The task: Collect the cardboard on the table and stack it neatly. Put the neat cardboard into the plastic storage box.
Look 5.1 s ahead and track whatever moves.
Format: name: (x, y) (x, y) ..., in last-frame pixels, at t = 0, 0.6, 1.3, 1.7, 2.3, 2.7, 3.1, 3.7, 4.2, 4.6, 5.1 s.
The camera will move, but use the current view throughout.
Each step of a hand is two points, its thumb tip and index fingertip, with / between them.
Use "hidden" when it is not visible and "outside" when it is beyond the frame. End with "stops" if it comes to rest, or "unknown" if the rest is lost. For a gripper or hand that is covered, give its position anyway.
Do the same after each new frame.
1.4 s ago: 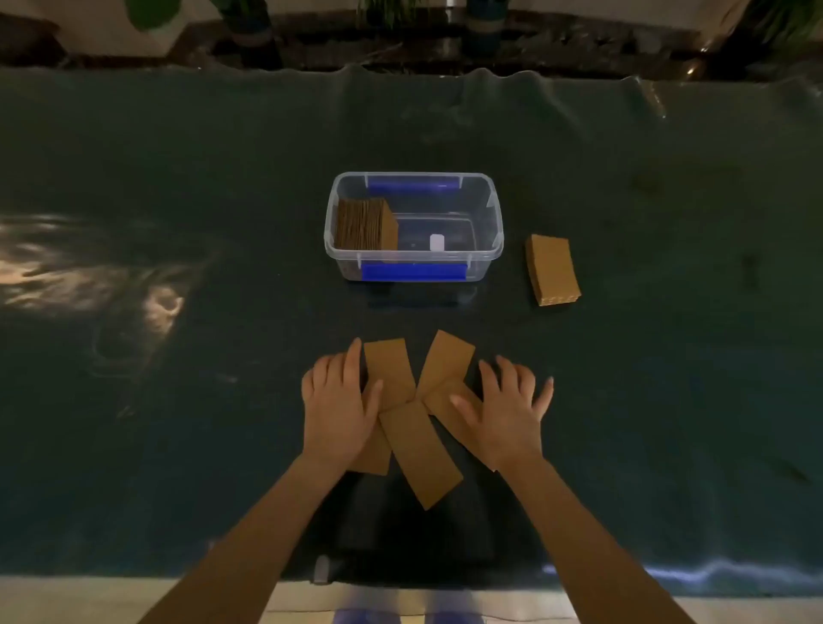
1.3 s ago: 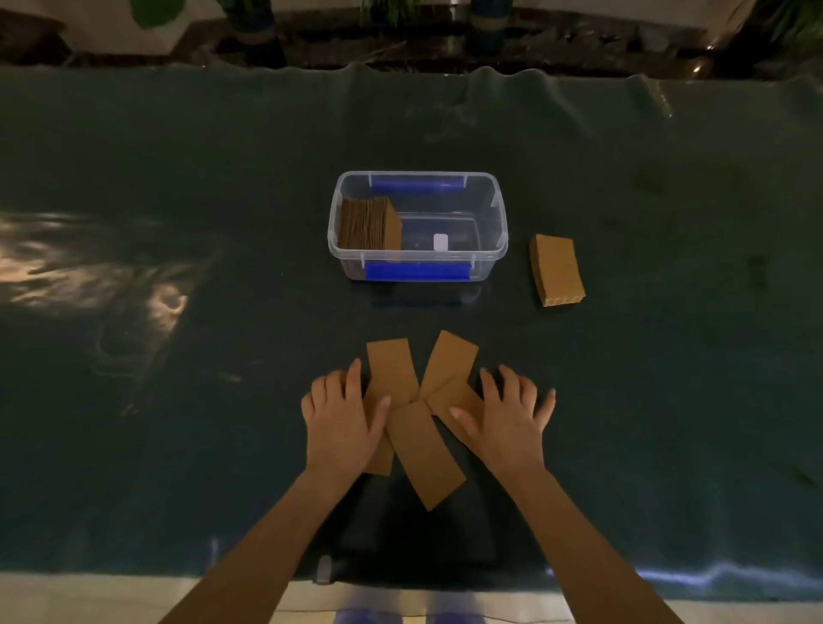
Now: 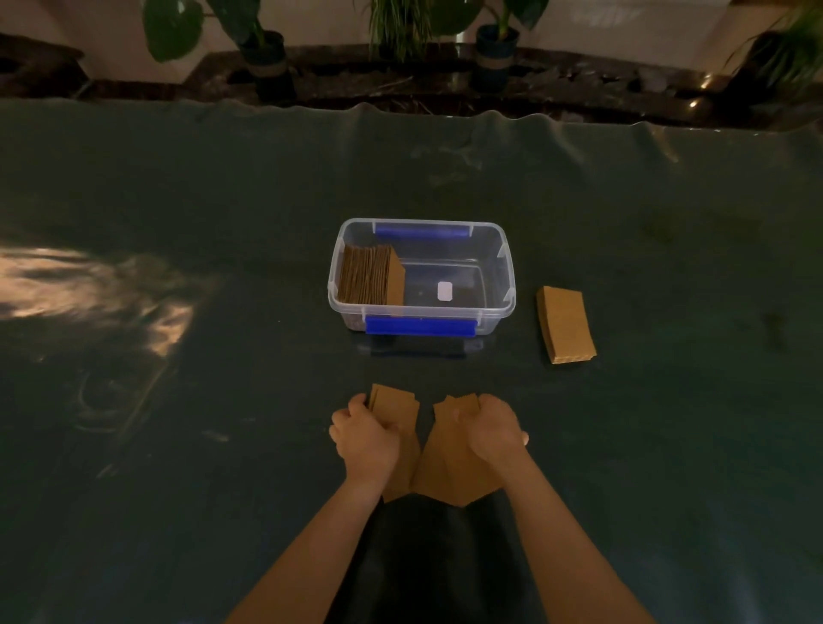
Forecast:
loose brown cardboard pieces: (432, 448) (396, 437) (464, 424) (586, 318) (585, 328) (610, 338) (560, 374) (471, 407) (462, 403) stops
brown cardboard stack: (566, 324) (566, 324) (566, 324) (566, 324) (563, 325) (582, 324) (544, 359) (469, 401) (461, 402) stops
left hand: (393, 425)/(357, 396) (411, 465)/(359, 429) (471, 457)/(413, 399) (617, 364)/(538, 309) (607, 356)/(545, 310) (619, 372)/(543, 326) (524, 388)/(484, 331) (458, 428)/(428, 370) (439, 430)/(414, 372) (434, 429)/(424, 375) (437, 426)/(408, 377)
right hand: (464, 414)/(472, 414) (391, 407)/(407, 378) (479, 391)/(480, 376) (580, 297)/(579, 289) (572, 310)/(561, 283) (617, 322)/(613, 316) (564, 382)/(569, 361) (488, 423)/(498, 373) (491, 422)/(493, 369) (502, 416)/(492, 383) (498, 416)/(490, 375)

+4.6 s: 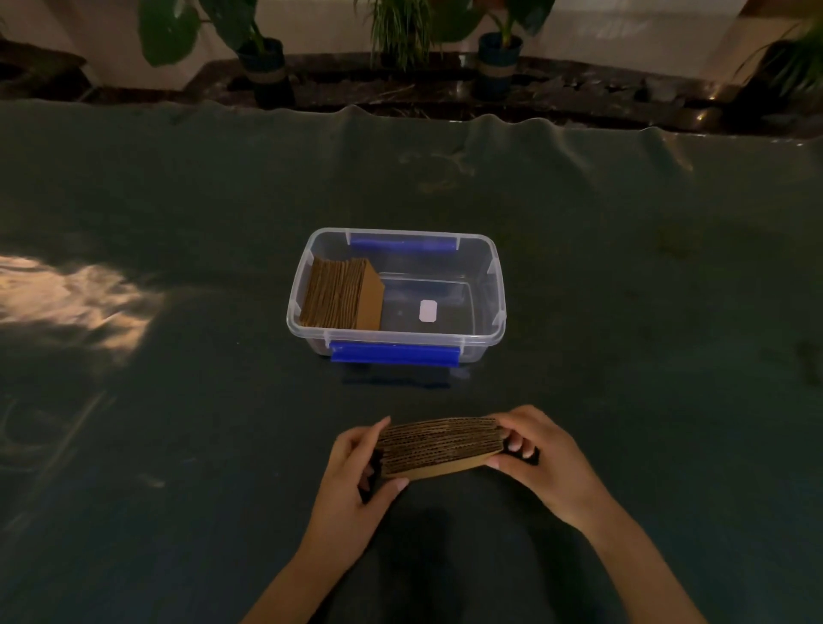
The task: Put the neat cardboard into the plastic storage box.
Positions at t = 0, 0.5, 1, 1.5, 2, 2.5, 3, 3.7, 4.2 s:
loose brown cardboard pieces: (440, 449) (439, 453) (441, 446) (473, 295) (445, 269) (456, 282) (464, 291) (473, 289) (472, 298)
brown cardboard stack: (440, 444) (439, 449) (441, 442) (475, 284) (444, 259) (456, 273) (464, 283) (477, 283) (475, 292)
left hand: (404, 479)/(391, 415) (408, 476)/(373, 417) (397, 468)/(394, 429) (437, 333)/(436, 301) (426, 294)/(418, 272) (456, 310)/(440, 292) (481, 326)/(456, 305) (487, 321)/(464, 310) (485, 322)/(465, 314)
right hand: (486, 464)/(475, 425) (481, 465)/(473, 414) (483, 460)/(470, 427) (526, 283)/(500, 253) (478, 259)/(463, 252) (475, 272)/(475, 278) (478, 275)/(471, 271) (505, 251)/(492, 238) (465, 247)/(469, 265)

